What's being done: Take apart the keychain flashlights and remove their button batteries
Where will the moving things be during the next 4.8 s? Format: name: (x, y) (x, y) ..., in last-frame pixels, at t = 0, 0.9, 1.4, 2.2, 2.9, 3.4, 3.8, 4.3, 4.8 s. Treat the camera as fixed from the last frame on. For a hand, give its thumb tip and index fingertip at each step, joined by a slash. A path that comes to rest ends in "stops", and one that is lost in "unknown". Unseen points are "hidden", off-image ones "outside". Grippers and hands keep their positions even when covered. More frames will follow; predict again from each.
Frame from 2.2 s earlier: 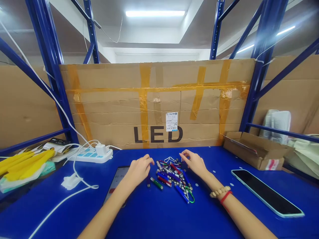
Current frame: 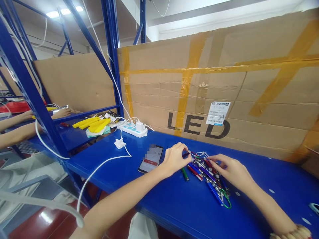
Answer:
blue-purple flashlight barrel: (185, 154) (188, 156) (194, 159) (196, 160) (195, 160) (195, 158) (196, 160) (195, 163) (194, 163)
blue keychain flashlight: (215, 193) (215, 193) (215, 193) (215, 193) (209, 188) stops
left hand: (189, 155)/(188, 153) (197, 160)/(191, 156) (193, 159)/(197, 160) (194, 158)/(198, 159) (195, 158)/(198, 157) (192, 156)/(199, 155) (191, 157)/(200, 157) (187, 160)/(197, 161) (189, 161)/(196, 161)
right hand: (211, 161)/(208, 161) (206, 166)/(206, 166) (204, 170)/(202, 170) (202, 175)/(202, 175) (204, 171)/(204, 170) (205, 164)/(202, 164) (205, 165)/(201, 164) (204, 166)/(200, 165) (203, 167)/(200, 166)

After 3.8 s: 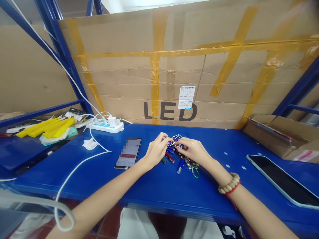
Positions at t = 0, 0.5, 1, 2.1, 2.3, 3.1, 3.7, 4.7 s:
right hand: (177, 147)/(174, 147) (176, 148)/(173, 148) (176, 149)/(174, 149) (176, 147)/(173, 147) (175, 142)/(172, 141) (173, 146)/(170, 144) (177, 142)/(175, 140) (176, 155)/(179, 156)

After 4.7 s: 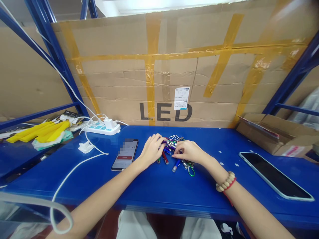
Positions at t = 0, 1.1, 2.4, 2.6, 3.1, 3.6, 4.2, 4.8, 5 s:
blue-purple flashlight barrel: (164, 142) (164, 145) (161, 144) (164, 146) (165, 147) (166, 150) (165, 149) (161, 149) (160, 148)
left hand: (164, 143)/(167, 141) (163, 146)/(166, 148) (162, 143)/(165, 144) (161, 145)/(165, 147) (163, 148)/(167, 150) (166, 151)/(167, 153) (166, 151)/(167, 153) (163, 144)/(162, 150) (161, 142)/(159, 149)
right hand: (172, 155)/(176, 156) (171, 144)/(168, 135) (169, 158)/(168, 158) (170, 153)/(171, 153) (170, 151)/(171, 151) (169, 152)/(169, 152) (168, 149)/(170, 148) (175, 150)/(173, 149) (174, 152)/(172, 151)

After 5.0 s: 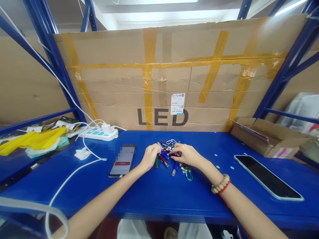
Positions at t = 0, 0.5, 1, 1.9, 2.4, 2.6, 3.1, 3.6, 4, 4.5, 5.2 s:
blue-purple flashlight barrel: (158, 153) (154, 153) (154, 152) (157, 151) (160, 151) (159, 151) (160, 151) (152, 147) (153, 149) stops
left hand: (159, 147)/(156, 154) (156, 142)/(156, 153) (155, 140)/(156, 154) (158, 137)/(158, 152) (160, 138)/(161, 154) (161, 139)/(160, 152) (162, 139)/(160, 153) (152, 139)/(153, 148) (154, 140)/(154, 150) stops
right hand: (172, 156)/(169, 155) (170, 156)/(168, 155) (168, 149)/(167, 149) (161, 156)/(158, 156) (166, 146)/(163, 146) (163, 150)/(161, 149) (164, 151)/(161, 150) (173, 146)/(171, 145) (170, 155)/(167, 154) stops

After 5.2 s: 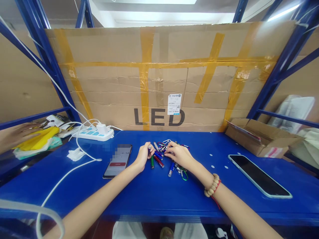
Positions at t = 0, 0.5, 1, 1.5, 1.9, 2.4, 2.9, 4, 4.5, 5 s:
blue-purple flashlight barrel: (149, 150) (156, 151) (153, 150) (149, 150) (149, 150) (150, 151) (151, 151) (160, 146) (162, 149) (162, 153)
left hand: (152, 142)/(151, 151) (160, 142)/(156, 153) (155, 139)/(154, 151) (151, 142)/(150, 151) (151, 143)/(150, 150) (151, 143)/(150, 151) (153, 142)/(153, 151) (160, 142)/(164, 147) (162, 147)/(163, 156) (163, 154)/(169, 154)
right hand: (165, 153)/(165, 155) (160, 153)/(157, 153) (161, 151)/(158, 148) (171, 147)/(169, 147) (171, 148)/(171, 148) (172, 149)/(172, 150) (169, 142)/(167, 141) (166, 145)/(164, 144) (164, 149)/(165, 150) (165, 150)/(169, 160)

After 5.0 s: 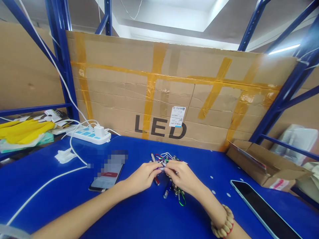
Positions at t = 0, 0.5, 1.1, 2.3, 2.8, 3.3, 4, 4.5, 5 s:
blue-purple flashlight barrel: (159, 169) (159, 163) (151, 155) (150, 163) (148, 162) (148, 162) (151, 163) (153, 159) (145, 154)
left hand: (161, 169)/(167, 170) (162, 165)/(168, 161) (157, 156)/(158, 152) (152, 156)/(155, 159) (150, 154)/(153, 158) (150, 155)/(153, 159) (154, 155)/(155, 160) (162, 159)/(154, 163) (152, 155)/(148, 156)
right hand: (164, 166)/(167, 177) (163, 160)/(166, 172) (176, 155)/(177, 160) (176, 159)/(173, 159) (161, 169)/(156, 162) (166, 168)/(165, 167) (163, 167)/(163, 168) (161, 166)/(157, 165) (189, 168)/(193, 167)

